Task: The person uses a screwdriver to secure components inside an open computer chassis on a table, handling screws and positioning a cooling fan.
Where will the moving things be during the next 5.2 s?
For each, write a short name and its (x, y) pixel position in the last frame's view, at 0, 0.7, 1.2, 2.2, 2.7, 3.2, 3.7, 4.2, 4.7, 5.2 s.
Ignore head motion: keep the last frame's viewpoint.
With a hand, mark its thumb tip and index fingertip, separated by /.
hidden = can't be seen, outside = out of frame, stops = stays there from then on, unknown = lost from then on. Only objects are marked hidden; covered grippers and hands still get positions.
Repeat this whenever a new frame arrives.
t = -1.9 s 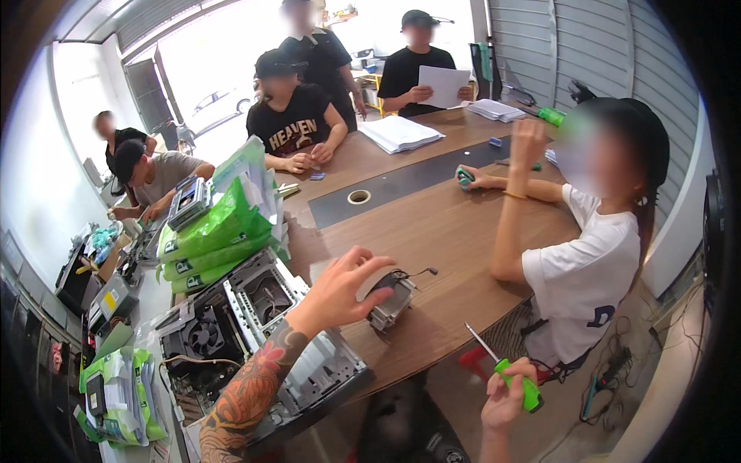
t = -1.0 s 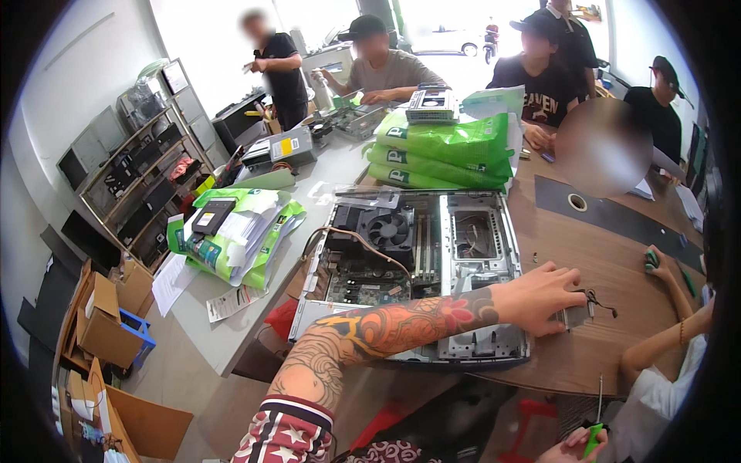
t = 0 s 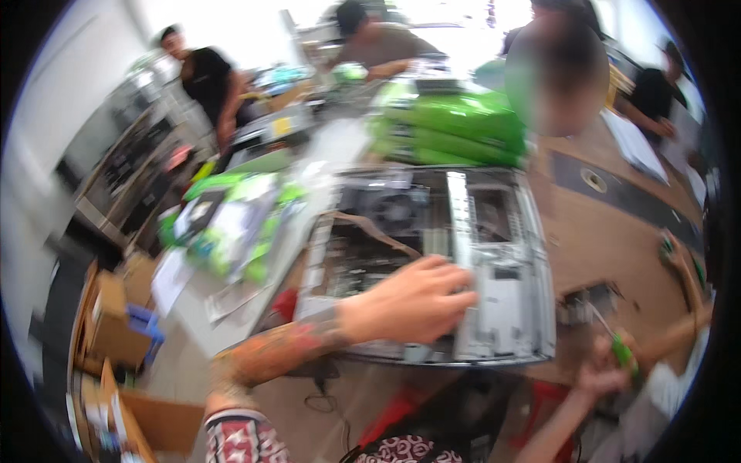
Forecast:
green-handled screwdriver: (616, 343) (612, 360) (634, 422) (566, 389) (596, 240) (485, 157) (471, 168) (462, 170) (453, 187) (442, 173)
left hand: (455, 318)/(465, 303) (440, 314)/(457, 303) (459, 303)/(471, 294) (438, 291)/(439, 286) (443, 254)/(449, 250) (445, 233)/(464, 225) (458, 230)/(466, 221) (452, 232)/(458, 223) stops
right hand: (630, 352)/(622, 349) (623, 373)/(614, 363) (634, 444)/(632, 434) (570, 422)/(569, 390) (594, 248)/(601, 232) (470, 117)/(470, 136) (451, 131)/(465, 165) (434, 138)/(455, 176) (401, 128)/(411, 147) (404, 110)/(436, 155)

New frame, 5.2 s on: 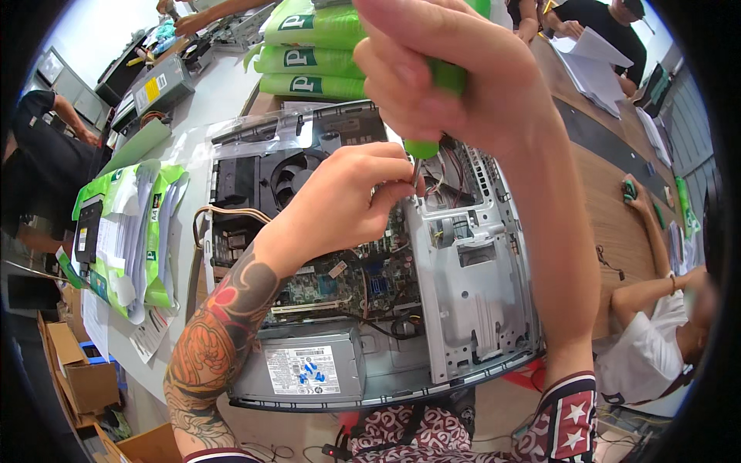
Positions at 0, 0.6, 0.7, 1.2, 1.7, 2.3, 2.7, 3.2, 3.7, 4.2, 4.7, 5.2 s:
green-handled screwdriver: (428, 122) (436, 128) (440, 127) (442, 99) (466, 97) (429, 74) (441, 69) (497, 134) (456, 136) (465, 124) (530, 126) (518, 126)
left hand: (401, 190)/(418, 184) (416, 179)/(423, 187) (416, 182)/(425, 180) (417, 175)/(420, 183) (413, 184)/(421, 179) (394, 183)/(401, 177) (388, 173)/(380, 173) (451, 187)/(426, 181) (439, 190)/(406, 184) (412, 208)/(421, 193) (404, 203)/(404, 193) (397, 185)/(422, 174)
right hand: outside/(412, 79) (391, 37)/(461, 80) (409, 43)/(467, 85) outside/(400, 44) (433, 71)/(444, 94) (354, 40)/(379, 85) (384, 22)/(404, 57) (468, 43)/(493, 91) (406, 26)/(451, 88) (409, 73)/(434, 115) (515, 48)/(512, 78) (504, 48)/(496, 58)

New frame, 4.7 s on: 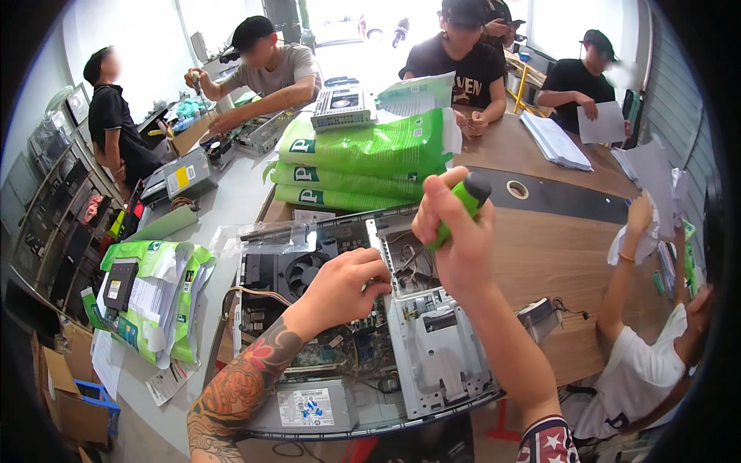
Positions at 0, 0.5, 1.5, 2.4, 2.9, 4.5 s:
green-handled screwdriver: (447, 228) (436, 230) (398, 258) (401, 252) (393, 253) (392, 253)
left hand: (385, 288)/(383, 281) (377, 276)/(394, 267) (387, 285)/(397, 279) (391, 281)/(401, 272) (391, 277)/(402, 265) (392, 277)/(390, 267)
right hand: (431, 180)/(435, 197) (421, 184)/(421, 188) (377, 188)/(401, 218) (395, 178)/(403, 209) (387, 179)/(400, 213) (373, 165)/(399, 225)

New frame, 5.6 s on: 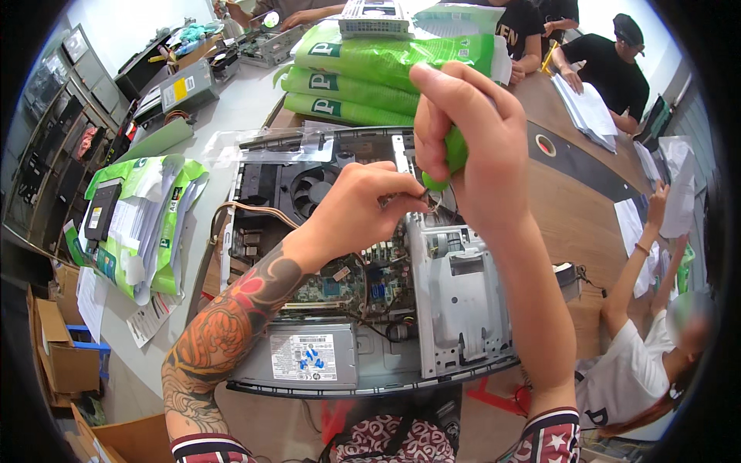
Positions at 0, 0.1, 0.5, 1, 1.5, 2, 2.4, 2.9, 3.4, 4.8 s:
green-handled screwdriver: (446, 163) (451, 163) (442, 159) (448, 167) (451, 153) (445, 170) (438, 174) (424, 176) (448, 168) (452, 161)
left hand: (416, 206)/(417, 196) (413, 203)/(417, 195) (418, 203)/(419, 193) (418, 203)/(419, 193) (419, 203)/(423, 194) (424, 203)/(424, 193) (422, 198)/(428, 190) (425, 232)/(436, 201) (432, 195)/(424, 189) (442, 203)/(420, 191)
right hand: (427, 65)/(447, 128) (436, 71)/(462, 125) (415, 60)/(431, 116) (422, 79)/(423, 117) (442, 64)/(450, 113) (437, 60)/(465, 127) (437, 58)/(441, 122) (410, 24)/(454, 100) (451, 36)/(447, 86) (493, 52)/(518, 125)

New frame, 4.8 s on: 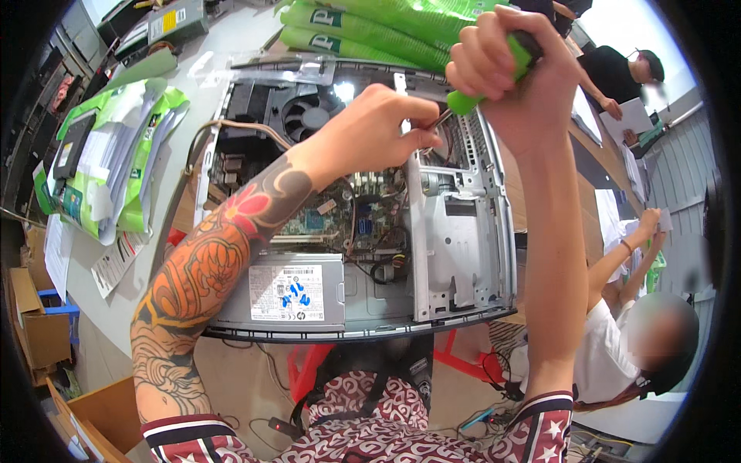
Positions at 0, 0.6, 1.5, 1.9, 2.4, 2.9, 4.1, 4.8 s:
green-handled screwdriver: (472, 93) (468, 94) (481, 62) (462, 82) (466, 81) (485, 69) (484, 85) (478, 101)
left hand: (443, 143)/(422, 128) (429, 132)/(437, 129) (411, 124)/(429, 125) (412, 124)/(419, 130) (409, 126)/(421, 128) (416, 130)/(426, 130) (432, 146)/(429, 135) (433, 149)/(428, 136)
right hand: (527, 8)/(542, 71) (480, 4)/(489, 56) outside/(449, 18) outside/(427, 29) outside/(436, 35) outside/(449, 38) (498, 1)/(486, 72) (513, 11)/(498, 68)

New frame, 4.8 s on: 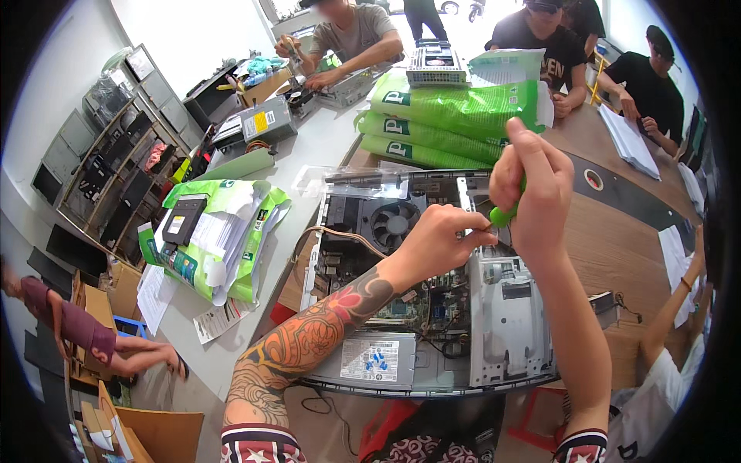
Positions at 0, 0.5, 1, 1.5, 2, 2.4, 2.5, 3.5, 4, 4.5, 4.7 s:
green-handled screwdriver: (506, 206) (495, 196) (496, 197) (510, 201) (508, 193) (508, 176) (502, 189) (478, 161) (456, 156) (564, 140) (554, 152)
left hand: (490, 242)/(485, 231) (486, 236)/(485, 228) (471, 227)/(483, 227) (471, 229)/(483, 227) (473, 228)/(482, 225) (468, 230)/(481, 229) (470, 231)/(478, 228) (455, 221)/(459, 221) (429, 194)/(423, 193) (445, 221)/(441, 200) (433, 216)/(430, 194)
right hand: (521, 114)/(519, 173) (475, 124)/(502, 172) (479, 124)/(494, 172) (498, 106)/(526, 171) (488, 115)/(494, 173) (468, 135)/(486, 174) (470, 151)/(493, 178) (462, 182)/(461, 149) (450, 183)/(454, 170) (545, 156)/(533, 148) (533, 176)/(524, 167)

